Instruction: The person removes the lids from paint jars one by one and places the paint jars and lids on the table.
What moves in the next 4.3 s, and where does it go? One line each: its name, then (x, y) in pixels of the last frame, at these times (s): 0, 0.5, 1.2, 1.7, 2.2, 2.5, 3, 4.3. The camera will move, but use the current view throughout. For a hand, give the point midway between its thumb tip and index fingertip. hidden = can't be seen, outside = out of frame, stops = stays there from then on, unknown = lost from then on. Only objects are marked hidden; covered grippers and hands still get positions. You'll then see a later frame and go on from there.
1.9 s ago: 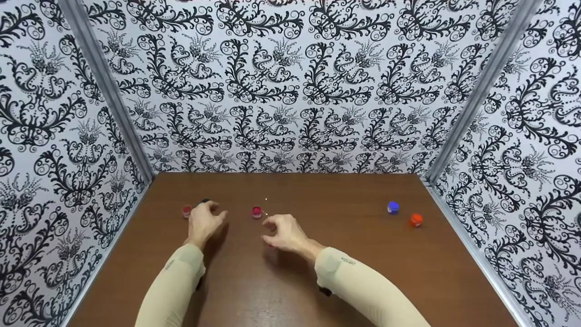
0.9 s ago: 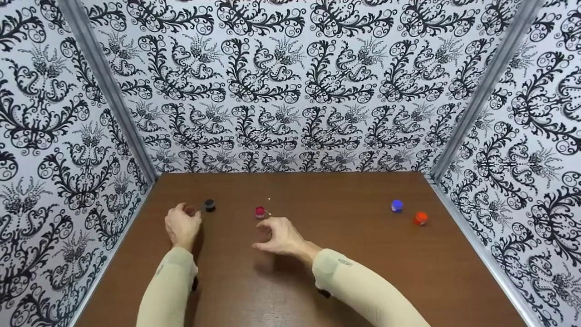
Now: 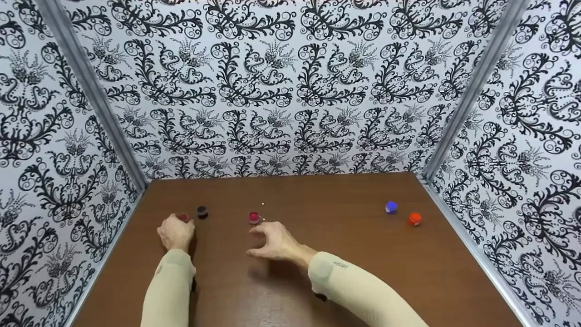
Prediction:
small red paint jar: (183, 222) (183, 221) (184, 218) (193, 212) (209, 208) (220, 207) (234, 205) (264, 213)
red paint jar lid: (183, 218) (183, 217) (184, 215) (193, 207) (210, 203) (223, 203) (236, 201) (267, 209)
left hand: (187, 223) (186, 226) (189, 221) (198, 211) (215, 208) (227, 207) (242, 206) (269, 216)
right hand: (250, 246) (250, 243) (250, 244) (250, 238) (258, 228) (258, 224) (256, 216) (267, 213)

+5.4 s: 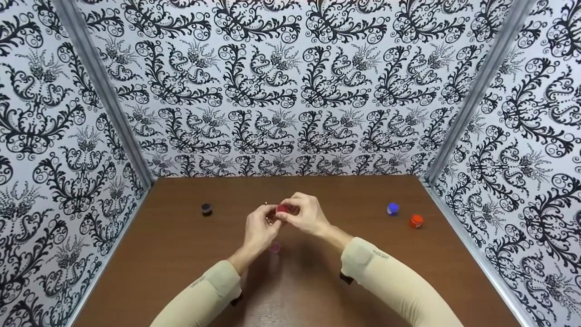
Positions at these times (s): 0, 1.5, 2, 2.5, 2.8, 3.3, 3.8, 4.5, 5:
small red paint jar: (277, 213) (286, 215) (287, 214) stops
red paint jar lid: (281, 209) (291, 211) (293, 209) stops
left hand: (285, 216) (296, 219) stops
right hand: (279, 213) (290, 215) (293, 215) stops

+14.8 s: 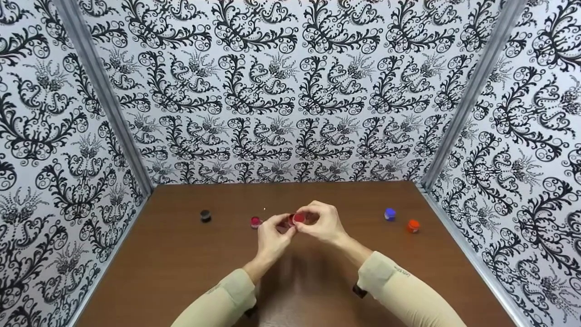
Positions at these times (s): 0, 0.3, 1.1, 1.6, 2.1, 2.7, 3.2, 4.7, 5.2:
red paint jar lid: (300, 218) (301, 219) (303, 222) (301, 231) (299, 236) (298, 243) (294, 246) (297, 251) (297, 251)
left hand: (295, 224) (296, 222) (295, 221) (292, 220) (290, 219) (287, 219) (285, 218) (287, 224) (286, 224)
right hand: (298, 222) (299, 223) (302, 227) (301, 235) (299, 241) (298, 248) (294, 251) (296, 256) (297, 257)

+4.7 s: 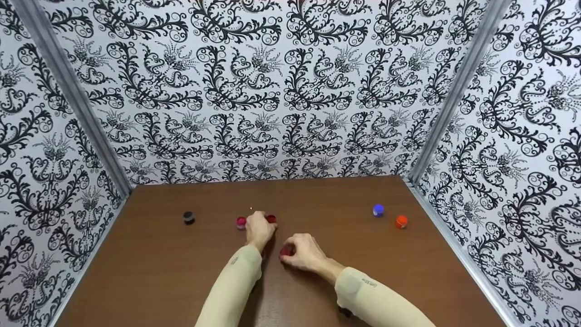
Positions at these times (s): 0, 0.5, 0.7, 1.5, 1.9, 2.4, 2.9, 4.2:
left hand: (275, 223) (274, 223) (273, 223) (271, 223) (271, 223) (256, 219) (233, 217) (187, 220)
right hand: (285, 257) (285, 258) (284, 258) (285, 247) (284, 240) (279, 228) (268, 230) (253, 242)

